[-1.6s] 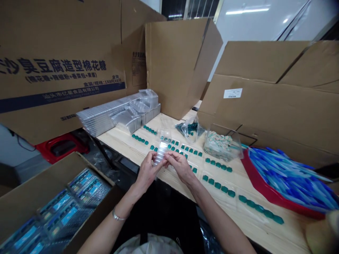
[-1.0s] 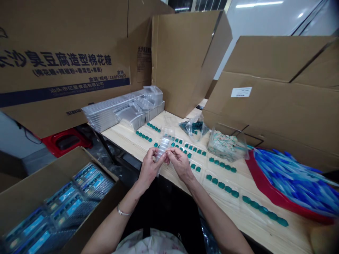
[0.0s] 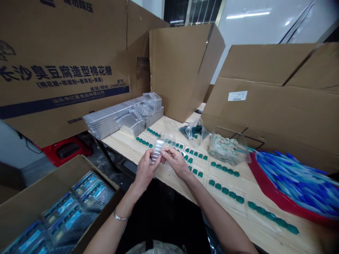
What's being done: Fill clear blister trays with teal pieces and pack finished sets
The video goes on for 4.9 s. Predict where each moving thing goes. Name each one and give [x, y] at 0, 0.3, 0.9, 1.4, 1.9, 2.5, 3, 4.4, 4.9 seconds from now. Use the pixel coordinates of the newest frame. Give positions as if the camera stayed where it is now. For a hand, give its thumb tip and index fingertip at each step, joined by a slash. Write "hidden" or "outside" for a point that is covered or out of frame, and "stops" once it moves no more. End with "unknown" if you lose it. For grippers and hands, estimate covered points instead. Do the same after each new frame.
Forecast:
thin stack of clear blister trays: [157, 151] [157, 151] [143, 150] [155, 149] [157, 150] [139, 147] [155, 152] [149, 155] [147, 156]
clear blister tray: hidden hidden [172, 133] [167, 128] [167, 128] [167, 128] hidden hidden hidden
left hand: [159, 156]/[155, 154] [160, 158]/[156, 154] [144, 147]/[141, 147] [160, 155]/[155, 153] [160, 154]/[157, 154] [146, 147]/[144, 148] [159, 156]/[157, 152] [156, 158]/[151, 157] [148, 157]/[145, 155]
right hand: [163, 152]/[162, 154] [161, 153]/[161, 154] [182, 130]/[181, 132] [160, 148]/[158, 149] [162, 148]/[161, 150] [167, 147]/[166, 148] [159, 152]/[158, 154] [156, 155]/[156, 153] [157, 156]/[157, 155]

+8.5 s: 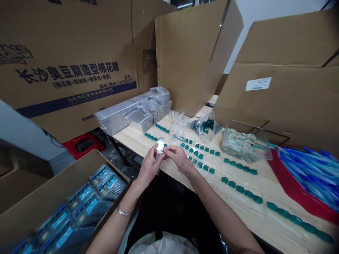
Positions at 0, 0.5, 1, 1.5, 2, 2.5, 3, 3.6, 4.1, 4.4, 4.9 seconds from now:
thin stack of clear blister trays: [160, 151] [158, 154] [153, 158] [146, 155] [154, 154] [177, 121] hidden hidden hidden hidden hidden
thick stack of clear blister trays: [106, 123] [106, 123] [106, 123] [106, 123] [106, 123] [106, 123] [106, 123] [104, 124] [99, 126] [98, 127] [93, 140]
clear blister tray: hidden hidden hidden [176, 126] [175, 118] hidden hidden hidden hidden hidden hidden
left hand: [163, 155]/[158, 144] [159, 156]/[156, 145] [157, 159]/[154, 143] [142, 150]/[137, 138] [155, 148]/[147, 136] [124, 143]/[123, 138] [111, 119]/[108, 112] [108, 120]/[107, 114] [106, 123]/[102, 118] [101, 123]/[95, 119] [86, 134]/[73, 128]
right hand: [164, 149]/[162, 151] [163, 152]/[161, 154] [157, 157]/[155, 158] [186, 128]/[185, 129] [158, 166]/[155, 162] [182, 124]/[182, 120] [131, 124]/[124, 120] [120, 121]/[110, 114] [120, 122]/[109, 114] [120, 122]/[109, 114] [109, 127]/[104, 121]

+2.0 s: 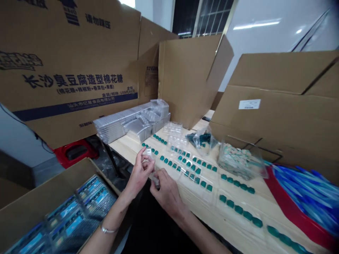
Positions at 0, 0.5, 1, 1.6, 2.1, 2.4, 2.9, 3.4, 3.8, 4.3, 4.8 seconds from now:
thin stack of clear blister trays: [151, 167] [176, 133] hidden hidden hidden hidden hidden hidden hidden hidden hidden
thick stack of clear blister trays: [103, 132] [103, 132] [103, 132] [103, 132] [97, 133] [95, 134] [89, 148] [136, 166] [147, 171] [147, 171] [143, 172]
left hand: [153, 160]/[146, 148] [122, 153]/[121, 148] [110, 128]/[108, 120] [108, 129]/[107, 122] [104, 131]/[101, 126] [99, 130]/[94, 126] [83, 142]/[71, 134] [136, 160]/[130, 148] [157, 173]/[144, 153] [152, 169]/[143, 153] [149, 170]/[142, 153]
right hand: [155, 181]/[152, 176] [181, 136]/[181, 133] [130, 133]/[123, 129] [119, 129]/[110, 122] [120, 130]/[109, 122] [119, 131]/[109, 122] [108, 135]/[103, 129] [137, 166]/[140, 166] [153, 168]/[152, 170] [153, 167]/[153, 170] [148, 167]/[147, 167]

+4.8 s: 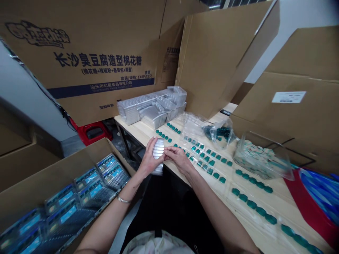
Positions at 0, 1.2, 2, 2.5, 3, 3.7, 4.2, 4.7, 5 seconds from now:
thick stack of clear blister trays: [158, 155] [146, 153] [158, 152] [159, 152] [159, 155] [156, 152] [156, 152] [158, 153] [139, 140]
left hand: [164, 154]/[158, 138] [150, 149]/[146, 136] [164, 150]/[159, 136] [167, 151]/[160, 136] [160, 149]/[157, 138] [159, 152]/[157, 139] [160, 153]/[159, 139] [160, 151]/[156, 136] [140, 135]/[133, 123]
right hand: [165, 151]/[162, 151] [178, 153]/[178, 154] [163, 146]/[163, 148] [163, 146]/[164, 147] [165, 151]/[164, 151] [160, 149]/[160, 148] [160, 148]/[160, 149] [163, 148]/[164, 151] [193, 143]/[193, 146]

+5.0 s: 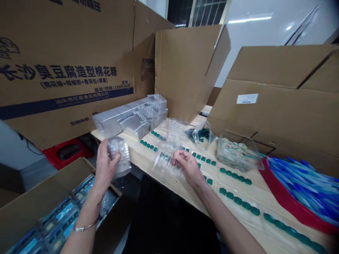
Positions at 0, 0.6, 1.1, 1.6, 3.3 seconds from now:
thick stack of clear blister trays: [119, 157] [144, 165] [144, 165] [148, 166] [124, 160]
clear blister tray: [166, 159] [183, 124] hidden hidden hidden
left hand: [120, 151]/[111, 139] [149, 157]/[142, 146] [155, 162]/[144, 147] [157, 166]/[148, 149] [125, 147]/[120, 139]
right hand: [176, 151]/[177, 154] [164, 146]/[165, 146] [150, 158]/[149, 159] [152, 159]/[152, 158] unknown

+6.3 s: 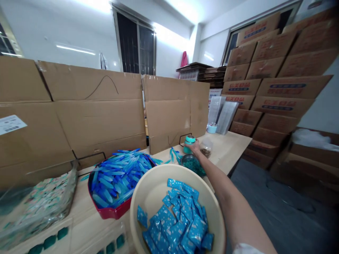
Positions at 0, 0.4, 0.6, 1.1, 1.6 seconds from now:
teal water bottle: [189, 144] [183, 144] outside hidden hidden
right hand: [184, 144]/[192, 138] [181, 148]/[185, 127] outside/[133, 206] unknown

